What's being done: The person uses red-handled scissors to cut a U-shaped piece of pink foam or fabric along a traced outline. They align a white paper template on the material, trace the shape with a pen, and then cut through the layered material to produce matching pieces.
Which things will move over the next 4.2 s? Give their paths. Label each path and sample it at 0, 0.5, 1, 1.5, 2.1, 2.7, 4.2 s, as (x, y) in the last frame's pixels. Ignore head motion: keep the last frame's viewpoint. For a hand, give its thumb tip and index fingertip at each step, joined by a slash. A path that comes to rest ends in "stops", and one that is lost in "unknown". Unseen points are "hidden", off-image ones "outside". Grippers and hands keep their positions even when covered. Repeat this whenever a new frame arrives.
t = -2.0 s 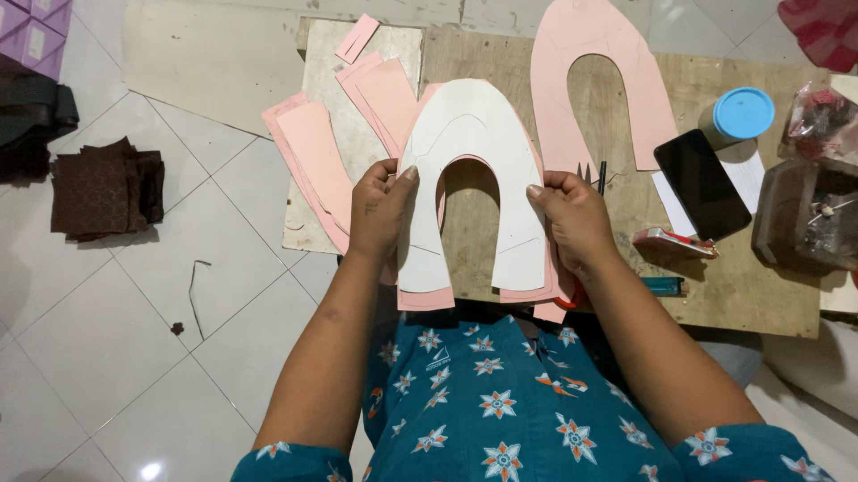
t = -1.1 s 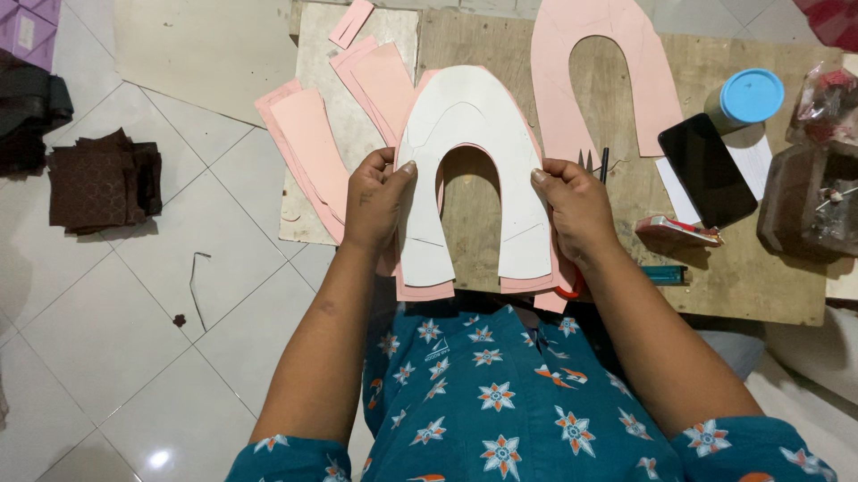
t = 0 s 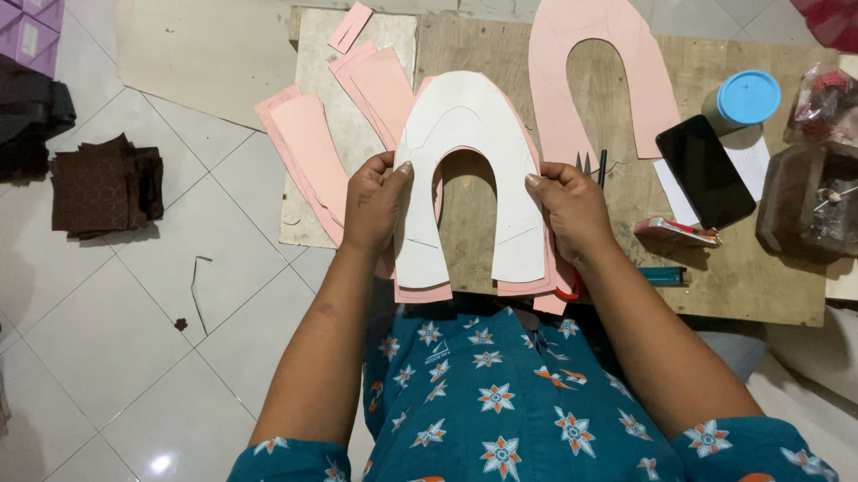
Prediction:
white U-shaped paper template: (464, 112) (465, 109) (480, 100) (477, 137) (476, 139) (461, 136) (537, 126)
pink U-shaped sheet with traced outline: (425, 86) (428, 79) (440, 53) (458, 82) (465, 84) (474, 87) (596, 131)
left hand: (417, 147)/(420, 138) (416, 149)/(418, 136) (414, 157)/(420, 140) (413, 191)/(415, 175) (410, 191)/(413, 178) (405, 184)/(410, 178) (487, 209)/(483, 197)
right hand: (523, 166)/(524, 159) (526, 169)/(526, 159) (550, 170)/(552, 158) (559, 209)/(556, 194) (556, 206)/(553, 193) (552, 207)/(549, 193) (563, 143)/(564, 121)

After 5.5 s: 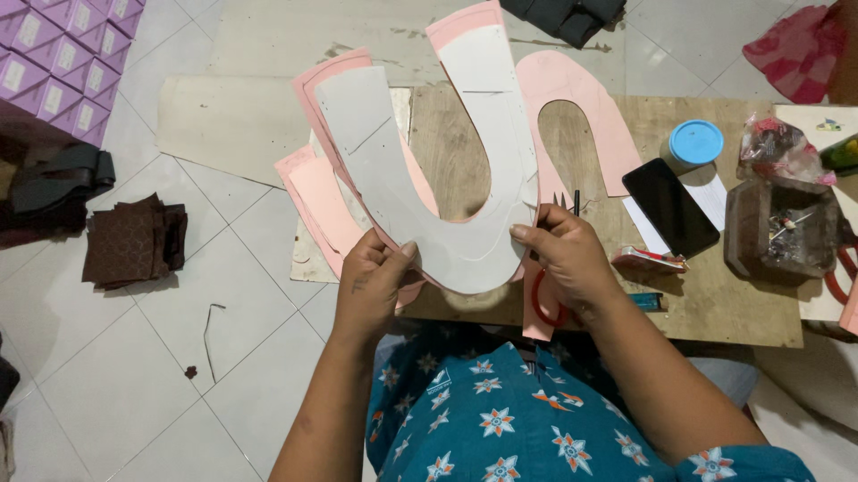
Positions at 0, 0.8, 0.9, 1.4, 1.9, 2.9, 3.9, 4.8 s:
white U-shaped paper template: (466, 254) (466, 283) (465, 283) (463, 285) (457, 259) (454, 255) (467, 261) (469, 260)
pink U-shaped sheet with traced outline: (516, 274) (523, 84) (522, 85) (520, 88) (496, 282) (485, 284) (496, 290) (493, 288)
left hand: (409, 247)/(417, 234) (402, 247)/(402, 231) (401, 248)/(403, 231) (402, 248)/(405, 233) (409, 208)/(408, 202) (411, 217)/(403, 197) (447, 268)/(441, 248) (459, 282)/(442, 245)
right hand: (520, 226)/(518, 217) (528, 224)/(522, 216) (528, 224)/(522, 217) (523, 222)/(520, 217) (514, 188)/(504, 179) (471, 263)/(475, 223) (507, 268)/(513, 243) (497, 272)/(508, 241)

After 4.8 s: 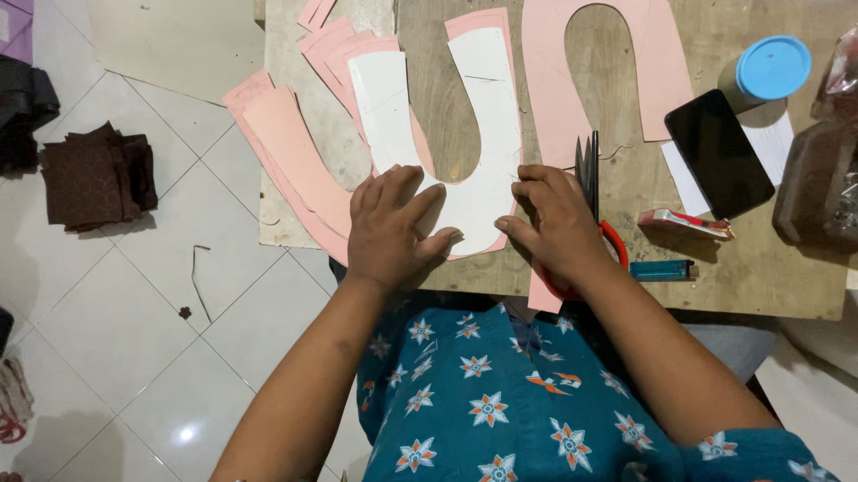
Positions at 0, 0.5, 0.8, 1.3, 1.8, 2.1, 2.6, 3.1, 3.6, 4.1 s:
black pen: (595, 174) (595, 164) (595, 152) (519, 219) (499, 241) (500, 246) (512, 235) (525, 205) (562, 153) (567, 118)
right hand: (501, 224)/(515, 188) (578, 191)/(615, 162) (580, 179)/(608, 156) (514, 231)/(514, 218) (494, 252)/(494, 238) (496, 254)/(496, 239) (503, 247)/(506, 232) (517, 214)/(521, 200) (549, 158)/(553, 150) (557, 123)/(555, 111)

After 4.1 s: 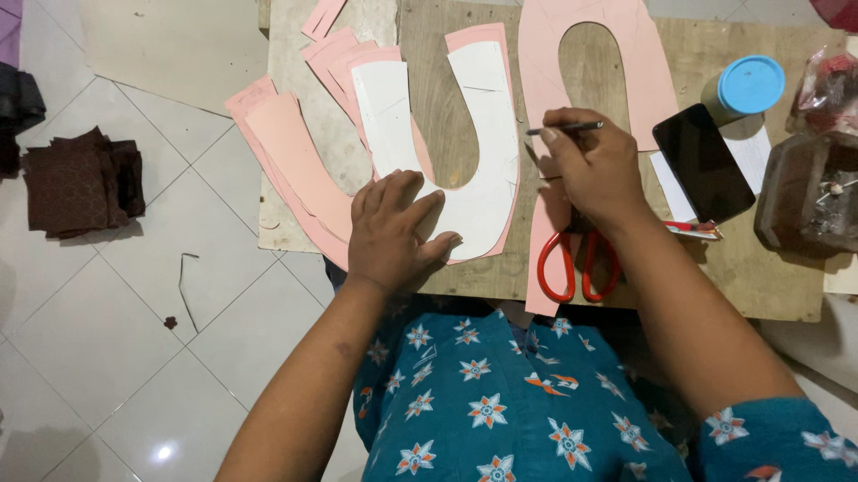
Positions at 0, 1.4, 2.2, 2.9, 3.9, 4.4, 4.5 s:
black pen: (566, 129) (553, 139) (517, 224) (489, 244) (461, 203) (449, 208) (445, 198)
left hand: (457, 243)/(440, 200) (457, 241)/(439, 199) (457, 237)/(432, 200) (454, 225)/(437, 196) (524, 251)/(515, 202) (518, 255)/(507, 213) (513, 246)/(504, 221)
right hand: (551, 133)/(548, 122) (540, 139)/(544, 141) (504, 229)/(508, 226) (477, 253)/(480, 239) (458, 211)/(457, 197) (443, 221)/(444, 206) (439, 209)/(441, 196)

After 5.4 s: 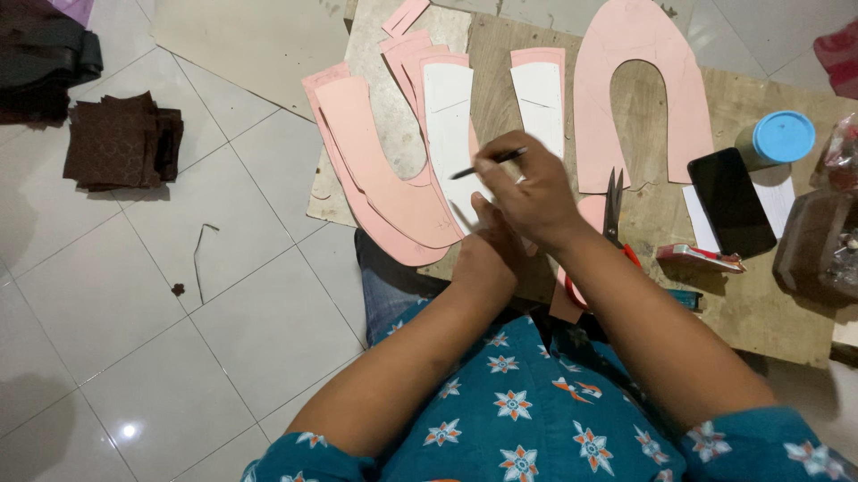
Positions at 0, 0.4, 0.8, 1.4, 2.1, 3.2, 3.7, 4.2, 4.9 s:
white U-shaped paper template: (461, 194) (494, 220) (501, 224) (586, 196) (587, 113) stops
pink U-shaped sheet with traced outline: (539, 56) (523, 249) (464, 242) (439, 172) (458, 183) (564, 213) (457, 134) (440, 132) (446, 127)
black pen: (488, 163) (564, 182) (575, 190) (649, 192) (542, 218) hidden (551, 247) stops
red-handled scissors: (611, 233) (611, 233) (611, 233) (611, 233) (611, 233) (611, 233) (591, 239) stops
left hand: (526, 239)/(483, 197) (453, 216)/(440, 188) (447, 203)/(447, 178) (396, 191)/(388, 148) (409, 195)/(407, 149) (510, 271)/(503, 230) (490, 201)/(495, 206) (475, 191)/(485, 192) (478, 179)/(483, 182)
right hand: (477, 158)/(477, 150) (532, 180)/(551, 170) (540, 184)/(542, 182) (620, 168)/(621, 166) (535, 218)/(553, 190) (629, 169)/(611, 164) (577, 256)/(597, 242) (594, 254)/(618, 247) (585, 264)/(615, 243)

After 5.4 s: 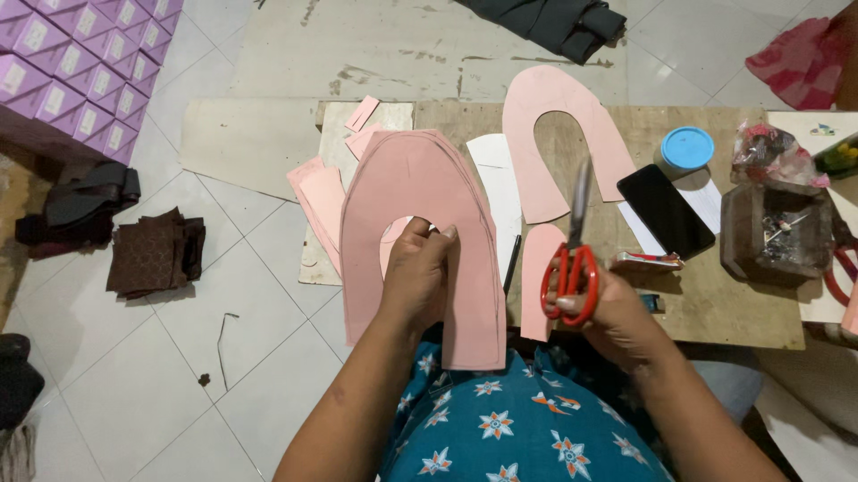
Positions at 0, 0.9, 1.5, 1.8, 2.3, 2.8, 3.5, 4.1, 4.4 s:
pink U-shaped sheet with traced outline: (416, 185) (432, 177) (432, 183) (429, 184) (432, 182) (443, 186) (443, 188) (434, 185) (442, 185)
red-handled scissors: (574, 254) (531, 282) (533, 285) (531, 284) (531, 284) (534, 269) (532, 276) (527, 274) (530, 258)
left hand: (452, 225)/(452, 225) (480, 230)/(460, 219) (480, 236)/(464, 224) (477, 236)/(462, 226) (480, 235)/(465, 221) (481, 220)/(471, 232) (478, 223)/(471, 228) (466, 206)/(462, 240) (477, 208)/(465, 247)
right hand: (557, 300)/(556, 263) (521, 306)/(513, 282) (526, 305)/(520, 295) (526, 304)/(523, 302) (521, 309)/(524, 305) (520, 291)/(516, 277) (517, 296)/(521, 299) (518, 294)/(514, 286) (519, 280)/(512, 268)

